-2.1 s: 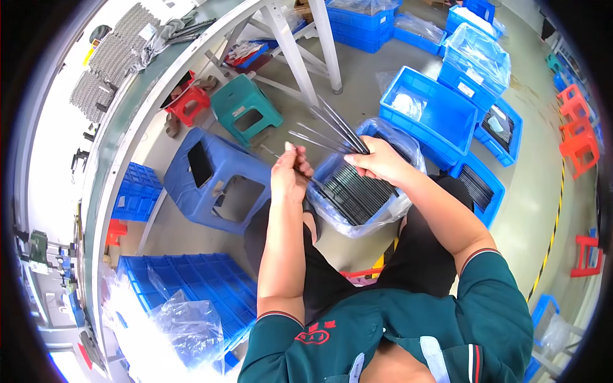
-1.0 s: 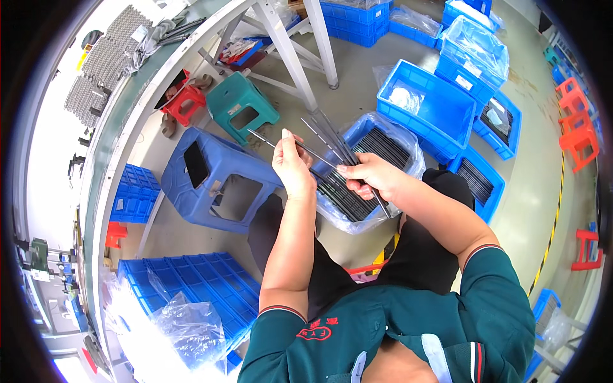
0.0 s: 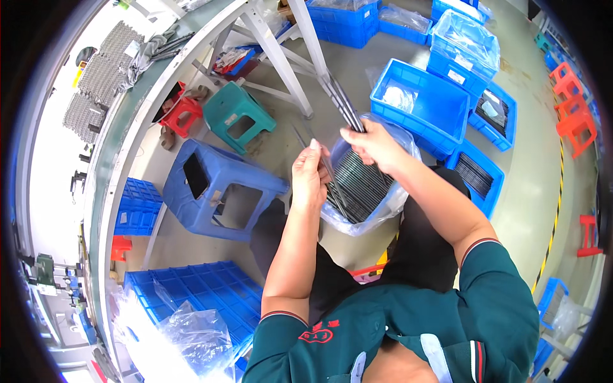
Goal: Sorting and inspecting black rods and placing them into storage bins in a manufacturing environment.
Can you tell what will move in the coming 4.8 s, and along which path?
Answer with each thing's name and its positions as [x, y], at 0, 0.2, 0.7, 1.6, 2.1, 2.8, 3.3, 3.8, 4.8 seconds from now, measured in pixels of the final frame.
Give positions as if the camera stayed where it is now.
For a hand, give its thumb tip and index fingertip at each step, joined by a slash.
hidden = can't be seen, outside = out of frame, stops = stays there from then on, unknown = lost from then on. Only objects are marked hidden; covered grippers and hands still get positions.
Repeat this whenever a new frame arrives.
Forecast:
bundle of black rods: [356, 124] [355, 121] [372, 102] [374, 98] [367, 104] [371, 95] [386, 89] [350, 122] [353, 117]
bunch of black rods: [322, 170] [346, 196] [350, 199] [352, 197] [353, 188] [346, 190] [350, 194] [341, 196] [346, 194]
small metal ring gauge: hidden hidden hidden hidden [352, 158] [346, 163] [356, 173] [344, 163] hidden
left hand: [311, 143]/[324, 155] [348, 154]/[354, 171] [350, 151]/[357, 169] [353, 152]/[358, 168] [347, 152]/[354, 166] [340, 156]/[350, 170] [348, 164]/[354, 181] [337, 154]/[350, 170] [347, 167]/[355, 185]
right hand: [343, 130]/[348, 137] [344, 128]/[347, 137] [359, 101]/[367, 111] [359, 96]/[368, 105] [353, 95]/[353, 105] [359, 81]/[355, 94] [375, 75]/[371, 85] [338, 130]/[344, 141] [337, 124]/[342, 129]

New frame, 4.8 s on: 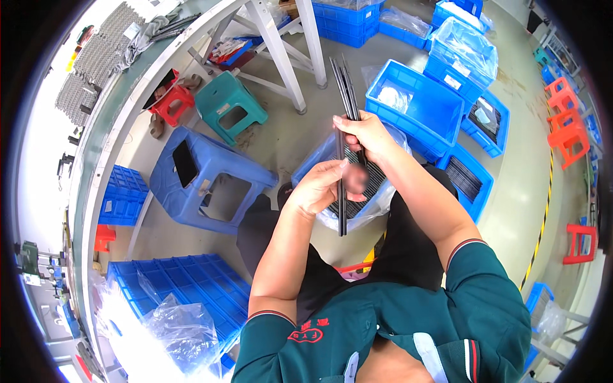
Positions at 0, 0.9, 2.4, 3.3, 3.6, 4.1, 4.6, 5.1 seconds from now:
bundle of black rods: [352, 111] [350, 130] [354, 121] [350, 132] [346, 149] [347, 158] [354, 121] [404, 90]
bunch of black rods: [342, 187] [315, 171] [345, 184] [319, 174] [299, 164] [305, 162] [323, 173] [342, 195]
left hand: [344, 160]/[352, 179] [310, 138]/[322, 149] [344, 147]/[351, 163] [312, 141]/[324, 153] [281, 136]/[293, 141] [293, 134]/[306, 139] [311, 136]/[323, 149] [352, 163]/[356, 180]
right hand: [336, 117]/[339, 123] [344, 135]/[347, 139] [341, 123]/[345, 133] [338, 134]/[344, 141] [339, 152]/[344, 152] [335, 161]/[340, 163] [340, 125]/[344, 132] [391, 75]/[393, 88]

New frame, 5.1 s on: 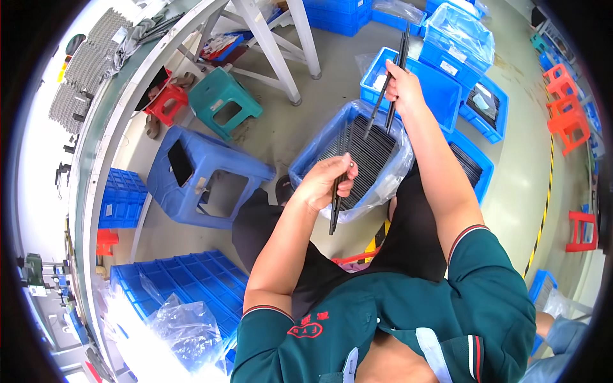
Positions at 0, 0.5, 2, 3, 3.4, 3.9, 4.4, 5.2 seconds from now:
bundle of black rods: [397, 77] [329, 128] [344, 106] [325, 121] [334, 131] [336, 150] [335, 128] [388, 83]
bunch of black rods: [338, 187] [335, 180] [319, 165] [337, 178] [292, 159] [299, 158] [317, 158] [341, 176]
small metal ring gauge: [351, 164] [338, 151] hidden [338, 150] hidden hidden hidden [351, 161]
left hand: [346, 153]/[352, 171] [329, 142]/[340, 156] [305, 130]/[318, 142] [329, 143]/[339, 156] [272, 129]/[288, 132] [278, 128]/[295, 132] [305, 128]/[316, 142] [346, 152]/[351, 168]
right hand: [384, 62]/[386, 75] [320, 132]/[335, 137] [330, 116]/[331, 120] [320, 128]/[335, 130] [332, 136]/[327, 139] [331, 154]/[321, 140] [328, 129]/[326, 131] [383, 61]/[384, 75]

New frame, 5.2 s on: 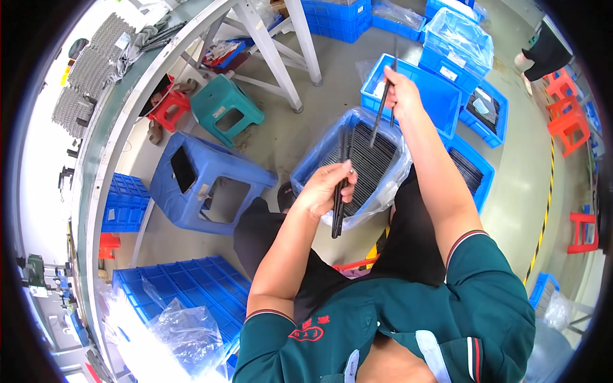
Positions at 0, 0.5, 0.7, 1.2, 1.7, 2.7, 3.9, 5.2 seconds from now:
bundle of black rods: [387, 91] [325, 130] [327, 132] [322, 161] hidden hidden hidden hidden
bunch of black rods: [341, 184] [333, 183] [310, 169] [288, 164] [313, 166] [328, 173] [332, 195] hidden
small metal ring gauge: [351, 169] [332, 154] hidden hidden hidden hidden [256, 167] [284, 149]
left hand: [346, 160]/[351, 176] [324, 147]/[334, 161] [294, 138]/[308, 148] [266, 137]/[283, 141] [304, 138]/[317, 150] [323, 144]/[335, 161] [240, 161]/[263, 171] [274, 142]/[291, 156]
right hand: [382, 69]/[383, 83] [322, 135]/[338, 142] [329, 136]/[323, 139] [330, 165]/[315, 153] [323, 139]/[320, 136] [315, 136]/[324, 147] [326, 192]/[329, 188] [402, 116]/[405, 111]

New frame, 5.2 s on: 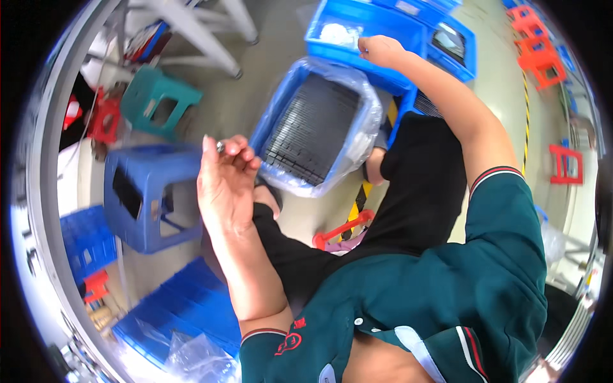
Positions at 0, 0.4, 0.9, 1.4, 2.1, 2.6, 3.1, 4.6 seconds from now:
small metal ring gauge: [219, 146] [270, 121] [261, 123] [269, 119] [268, 119] [257, 119] [234, 125] [210, 114]
bundle of black rods: hidden hidden [430, 117] [425, 133] [437, 158] hidden hidden [285, 116]
left hand: [203, 143]/[231, 153] [260, 112]/[273, 126] [254, 116]/[263, 127] [261, 112]/[272, 123] [258, 112]/[272, 124] [248, 113]/[265, 126] [222, 118]/[242, 127] [202, 111]/[226, 113]
right hand: [362, 59]/[365, 53] [459, 131]/[458, 130] [439, 125]/[441, 118] [431, 137]/[432, 136] [442, 161]/[441, 160] [436, 166]/[437, 165] [434, 149]/[431, 154] [291, 143]/[299, 139]

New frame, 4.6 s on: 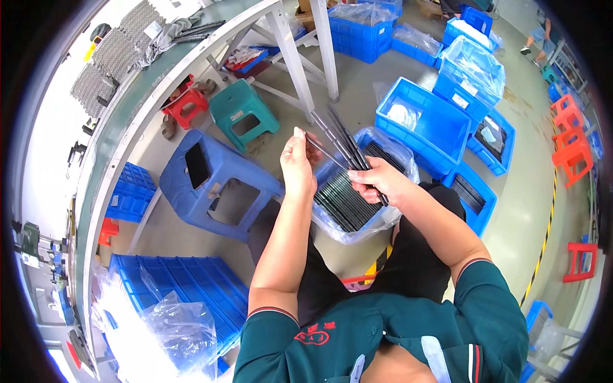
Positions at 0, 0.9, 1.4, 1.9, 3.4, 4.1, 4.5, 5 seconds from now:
small metal ring gauge: [305, 135] [362, 165] [350, 169] hidden hidden [362, 164] [357, 181] hidden
bundle of black rods: [352, 155] [374, 127] [398, 119] [349, 142] [357, 164] [369, 136] [410, 117] [356, 137]
black rod: hidden hidden hidden [316, 200] [305, 164] [355, 200] [345, 211] [338, 199]
left hand: [301, 130]/[315, 139] [358, 160]/[363, 175] [347, 160]/[356, 175] [324, 157]/[329, 172] [310, 140]/[319, 152] [355, 159]/[361, 173] [356, 172]/[363, 188] [335, 157]/[343, 171]
right hand: [350, 174]/[356, 174] [362, 137]/[361, 145] [384, 116]/[382, 129] [347, 158]/[351, 158] [347, 172]/[354, 177] [358, 142]/[358, 146] [396, 107]/[396, 120] [351, 148]/[359, 150]

